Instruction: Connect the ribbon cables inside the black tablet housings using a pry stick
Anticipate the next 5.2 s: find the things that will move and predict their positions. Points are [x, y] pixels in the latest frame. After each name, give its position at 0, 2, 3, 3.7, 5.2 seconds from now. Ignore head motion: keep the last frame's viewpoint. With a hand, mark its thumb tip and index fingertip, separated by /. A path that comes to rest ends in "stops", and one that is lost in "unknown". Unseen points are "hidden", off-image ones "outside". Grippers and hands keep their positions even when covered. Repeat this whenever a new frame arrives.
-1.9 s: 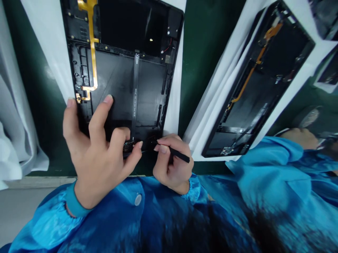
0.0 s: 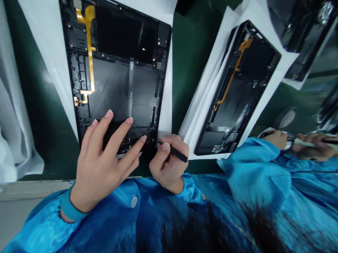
black pry stick: [174, 152] [172, 152] [170, 152] [172, 151] [167, 150]
right hand: [163, 145]/[161, 140] [160, 145]/[154, 145] [156, 144]/[149, 143] [158, 144]/[152, 143] [154, 143]/[148, 144]

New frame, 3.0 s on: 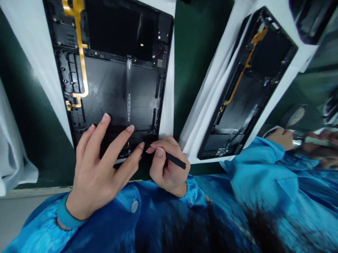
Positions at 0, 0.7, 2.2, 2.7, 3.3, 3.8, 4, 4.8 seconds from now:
black pry stick: [172, 158] [173, 158] [168, 156] [183, 160] stops
left hand: [135, 158]/[144, 146] [138, 160]/[143, 144] [134, 159]/[144, 146] [130, 157]/[137, 151] [137, 135]/[133, 134] stops
right hand: [157, 149]/[149, 149] [159, 149]/[152, 149] [155, 148]/[148, 150] [168, 152]/[160, 147] [168, 153]/[164, 147] [166, 152]/[161, 147] stops

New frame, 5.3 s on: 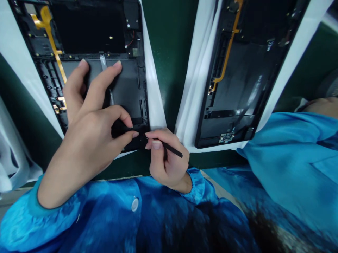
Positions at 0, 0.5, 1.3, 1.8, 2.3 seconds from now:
black pry stick: [168, 147] [168, 147] [169, 149] [162, 152] [157, 152]
left hand: [131, 127]/[124, 127] [132, 128]/[122, 128] [128, 128]/[129, 124] [123, 149]/[131, 138] [122, 149]/[128, 135]
right hand: [155, 142]/[144, 136] [155, 142]/[145, 136] [156, 143]/[144, 138] [150, 146]/[141, 138] [146, 145]/[136, 142]

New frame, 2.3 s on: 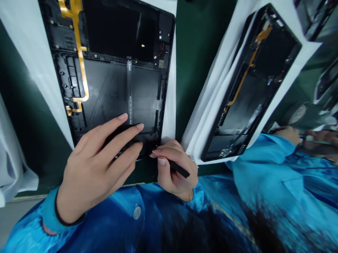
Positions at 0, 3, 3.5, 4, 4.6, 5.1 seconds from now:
black pry stick: [174, 166] hidden hidden [220, 115] [142, 143] [93, 160]
black tablet housing with orange ribbon cable: hidden [164, 149] [106, 137] [141, 104] [125, 94] [125, 94]

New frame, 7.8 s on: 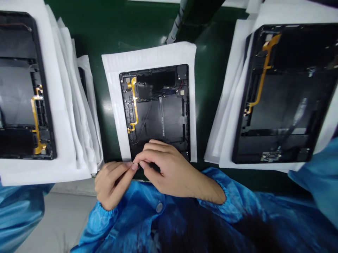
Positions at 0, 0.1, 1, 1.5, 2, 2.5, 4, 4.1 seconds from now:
right hand: [145, 162]/[136, 167] [144, 162]/[136, 167] [140, 166]/[139, 172] [144, 161]/[140, 166] [135, 161]/[134, 165] stops

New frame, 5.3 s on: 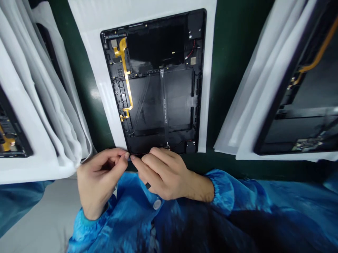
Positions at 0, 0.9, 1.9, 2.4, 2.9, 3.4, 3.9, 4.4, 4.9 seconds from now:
black pry stick: [146, 184] [147, 184] [150, 186] [154, 177] [144, 172] [148, 170] [153, 176] [156, 176] [162, 172]
right hand: [140, 165]/[134, 159] [140, 165]/[135, 157] [138, 173]/[138, 162] [151, 186]/[149, 176] [140, 167]/[151, 182] [143, 166]/[150, 177] [145, 167]/[151, 176] [148, 164]/[151, 173] [149, 164]/[151, 166]

